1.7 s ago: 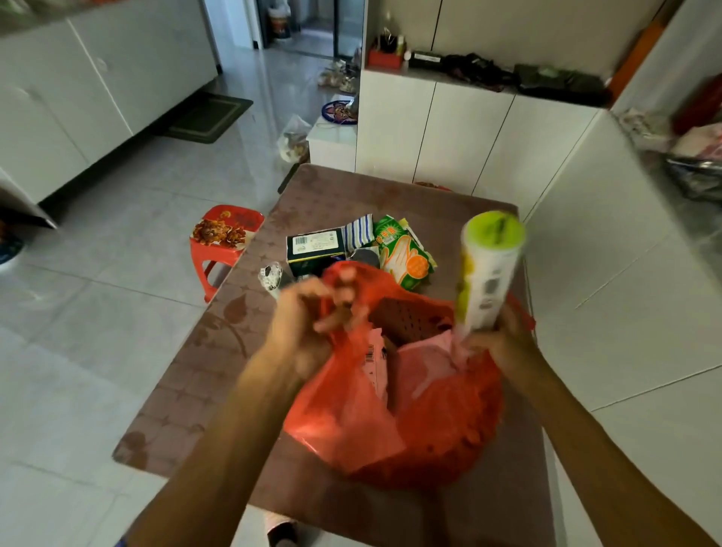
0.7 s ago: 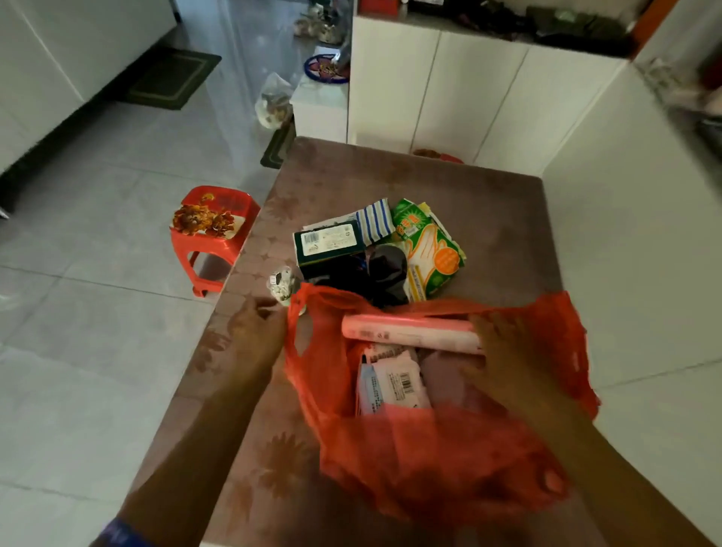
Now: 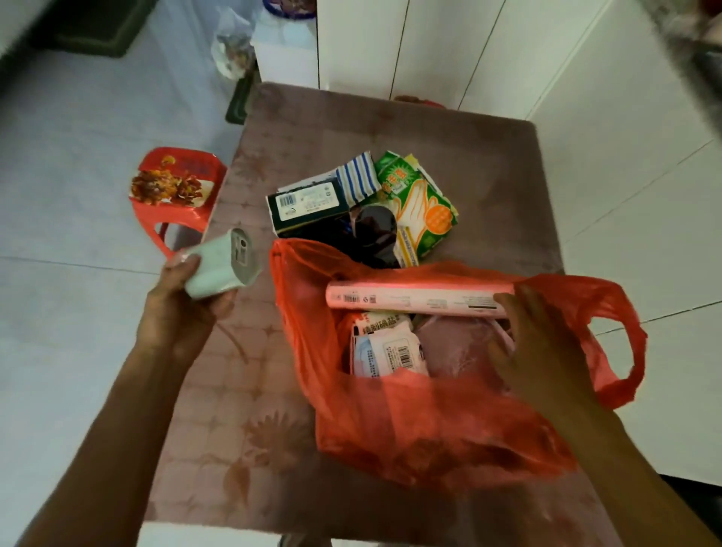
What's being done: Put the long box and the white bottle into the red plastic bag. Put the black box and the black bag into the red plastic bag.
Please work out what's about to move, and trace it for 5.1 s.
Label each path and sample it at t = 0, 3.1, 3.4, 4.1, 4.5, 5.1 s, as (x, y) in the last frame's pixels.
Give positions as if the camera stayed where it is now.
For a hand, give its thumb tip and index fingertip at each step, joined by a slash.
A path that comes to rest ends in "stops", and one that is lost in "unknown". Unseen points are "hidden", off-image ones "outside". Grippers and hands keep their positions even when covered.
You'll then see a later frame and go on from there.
red plastic bag: (440, 383) (455, 378) (458, 373) (456, 388) (555, 427) (551, 449)
long cling film roll: (420, 298) (398, 285) stops
small white bottle: (219, 264) (429, 313) (429, 313) hidden hidden hidden
small black box with label: hidden hidden (268, 274) (514, 525) stops
right hand: (490, 339)/(499, 300) (509, 314)/(495, 293) (525, 307)/(537, 248) (571, 323)/(585, 336) outside outside

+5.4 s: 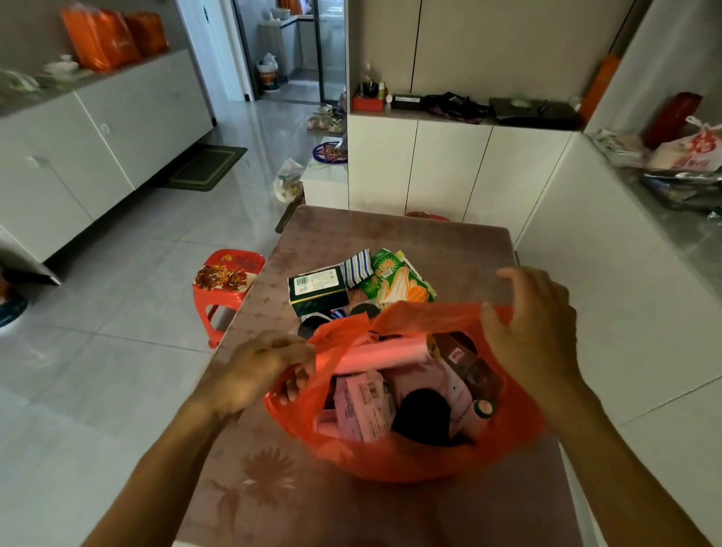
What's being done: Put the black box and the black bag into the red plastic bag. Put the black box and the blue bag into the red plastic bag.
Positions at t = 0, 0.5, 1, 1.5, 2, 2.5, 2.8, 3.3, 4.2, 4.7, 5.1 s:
red plastic bag: (406, 400) (380, 375) (381, 384) (389, 396) (412, 416) (415, 418) (444, 403) (433, 391) (407, 402) (406, 413) (410, 398)
black packet with pink and blue print: (319, 323) (323, 321) (325, 328) (298, 316) (384, 392) (381, 400) (422, 397) (440, 380) (426, 412) (418, 431) (410, 410)
left hand: (321, 346)/(314, 375) (314, 331)/(315, 327) (326, 346)/(313, 328) (299, 344)/(288, 335) (408, 425)/(398, 403) (401, 428)/(397, 411) (440, 422)/(440, 396) (393, 437)/(383, 391) (254, 312)/(272, 291) (289, 356)/(305, 342) (301, 376)/(309, 368)
right hand: (487, 305)/(500, 276) (389, 299)/(383, 298) (419, 328)/(413, 323) (473, 432)/(469, 417) (432, 503)/(434, 434) (457, 457)/(457, 469) (559, 311)/(549, 335) (550, 308)/(561, 321) (566, 337)/(545, 333) (387, 512)/(377, 455) (413, 469)/(392, 428)

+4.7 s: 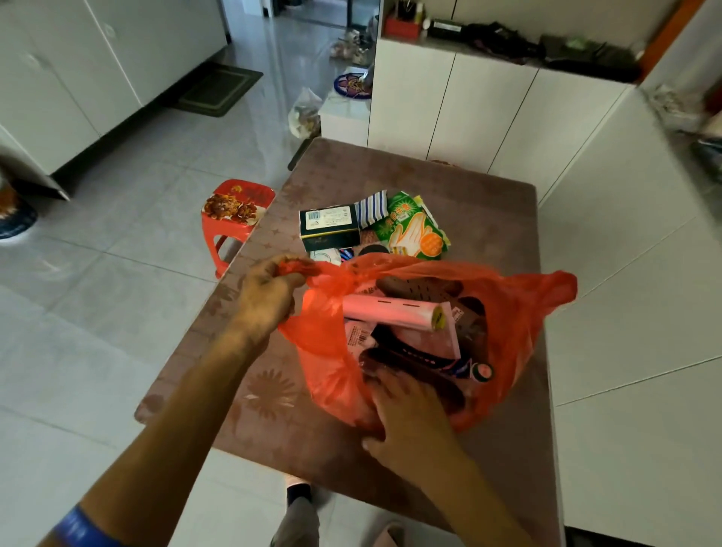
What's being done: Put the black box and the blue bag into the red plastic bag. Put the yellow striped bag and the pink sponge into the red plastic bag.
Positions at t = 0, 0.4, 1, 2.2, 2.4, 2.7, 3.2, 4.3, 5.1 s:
red plastic bag: (412, 344) (416, 333) (414, 325) (420, 347) stops
black packet with pink and blue print: (417, 367) (411, 349) (398, 348) (391, 386) (391, 386) (391, 386) (391, 386) hidden hidden
black packet with pink and blue print: (370, 250) (370, 250) (370, 250) (422, 334) (421, 325) (412, 335) (415, 335) hidden hidden
light blue and white packet: (326, 257) (326, 257) (326, 257) (326, 257) (326, 257) (326, 257) (339, 261) (433, 276) (416, 329)
left hand: (298, 277)/(316, 265) (309, 301)/(317, 293) (345, 244)/(341, 244) (403, 340)/(383, 301) (386, 317)/(380, 289) (327, 233)/(327, 229) (327, 258)/(322, 264) (398, 323)/(407, 299) (330, 270)/(331, 251)
right hand: (381, 431)/(377, 382) (408, 400)/(392, 363) (392, 313)/(392, 300) (494, 323)/(485, 312) (400, 371)/(398, 339) (400, 359)/(402, 327) (393, 363)/(396, 335) (470, 280)/(464, 265) (434, 315)/(425, 280)

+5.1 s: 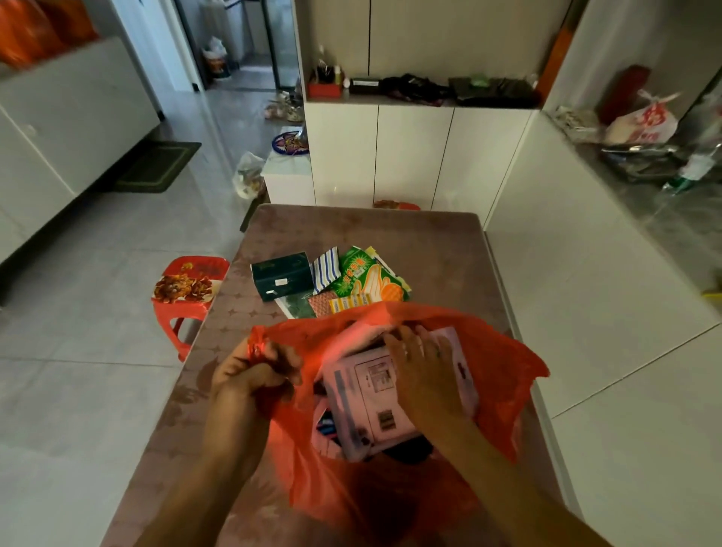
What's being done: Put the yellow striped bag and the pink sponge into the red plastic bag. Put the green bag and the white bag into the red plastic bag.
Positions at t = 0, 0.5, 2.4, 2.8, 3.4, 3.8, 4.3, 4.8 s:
red plastic bag: (400, 423) (409, 410) (409, 410) (409, 410) (409, 410) (409, 410) (390, 405) (390, 415)
light blue and white packet: (395, 392) (402, 413) (440, 418) stops
yellow striped sponge: (351, 303) (351, 303) hidden hidden (385, 440) stops
pink sponge: (323, 305) (323, 305) hidden hidden (426, 340) (398, 393) stops
green disposable gloves pack: (371, 279) (371, 279) (371, 279) (371, 279) (371, 279) (371, 279) (363, 282) (383, 251)
left hand: (281, 385)/(277, 365) (231, 341)/(253, 357) unknown
right hand: (407, 383)/(390, 347) (388, 385)/(386, 387) unknown

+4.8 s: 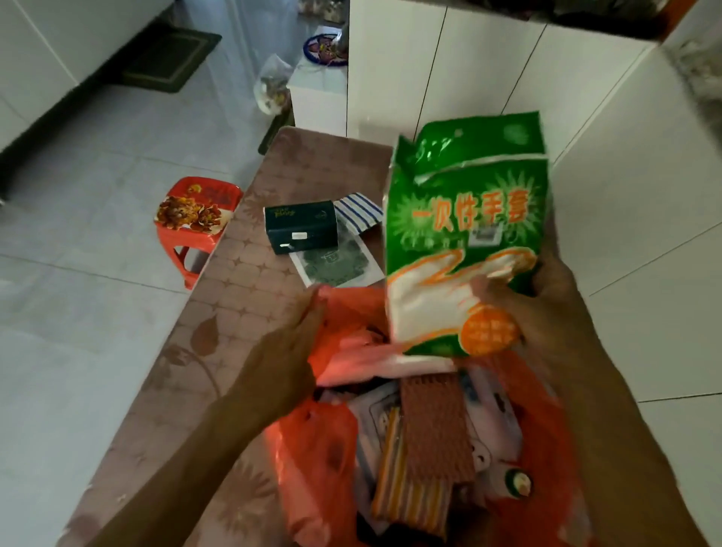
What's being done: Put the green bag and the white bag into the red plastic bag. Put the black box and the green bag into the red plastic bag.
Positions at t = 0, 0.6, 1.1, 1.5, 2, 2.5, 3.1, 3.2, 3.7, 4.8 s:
red plastic bag: (417, 434) (418, 422) (375, 390) (412, 406) (436, 453) (420, 403) (420, 403) (420, 403) (424, 467) (413, 393)
green disposable gloves pack: (465, 242) (414, 423) stops
white and yellow wipes pack: hidden (434, 245) (409, 237) (440, 207) (359, 401) (362, 405) (389, 440) stops
dark green-black box: (301, 227) (301, 227) (301, 227) (301, 227) (301, 227) (301, 227) (295, 252) (291, 242) (522, 418) (463, 406)
left hand: (303, 369)/(323, 300) (333, 349)/(368, 315) (298, 343)/(335, 294) (307, 346)/(327, 281) (339, 408)/(373, 325) (300, 250)/(290, 216) (296, 281)/(275, 242) (293, 278)/(274, 228) (473, 465)/(512, 382) (327, 272)/(310, 273)
right hand: (469, 279)/(490, 240) (421, 299)/(425, 294) (401, 272)/(432, 241) (437, 233)/(440, 218) (356, 493)/(356, 405) (370, 385)/(375, 348) (433, 361)/(434, 340) (457, 360)/(454, 345) (639, 432)/(627, 391) (521, 372)/(508, 320)

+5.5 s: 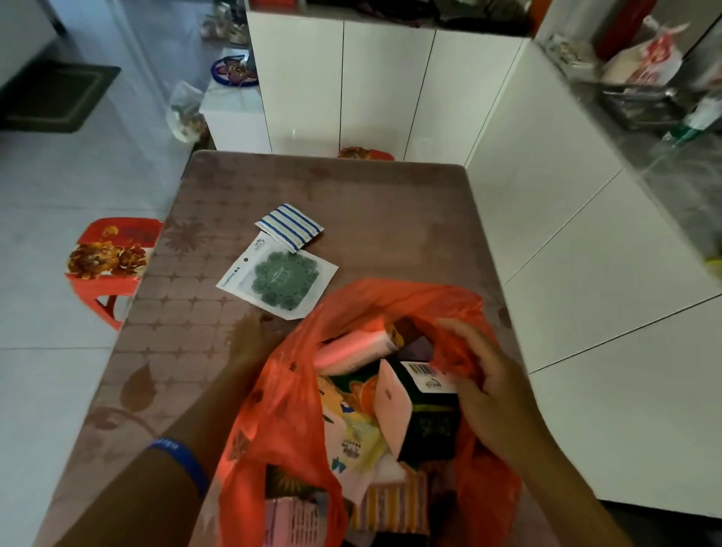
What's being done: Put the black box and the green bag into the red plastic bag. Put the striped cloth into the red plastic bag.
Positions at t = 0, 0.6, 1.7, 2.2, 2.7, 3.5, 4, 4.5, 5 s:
red plastic bag: (372, 423) (367, 404) (388, 521) (352, 474) (366, 438) (377, 349) (350, 414) (376, 502) (377, 473)
white packet with green flower shape: (280, 277) (281, 269) (401, 474) (328, 424) (340, 467) stops
blue and white striped cloth: (289, 227) (289, 227) (289, 227) (289, 227) (289, 227) (286, 219) (307, 244) outside outside
left hand: (288, 332)/(277, 321) (294, 302)/(292, 296) outside/(381, 468) (170, 472)/(194, 451) (207, 272)/(218, 298) (287, 242)/(288, 239) (289, 281)/(292, 273) (274, 493)/(250, 397) (100, 170)/(82, 190)
right hand: (449, 374)/(428, 323) (437, 359)/(414, 322) (452, 443)/(473, 338) (354, 498)/(332, 435) (426, 337)/(423, 262) (390, 335)/(391, 269) (404, 336)/(405, 267) (580, 426)/(535, 318) (659, 220)/(587, 137)

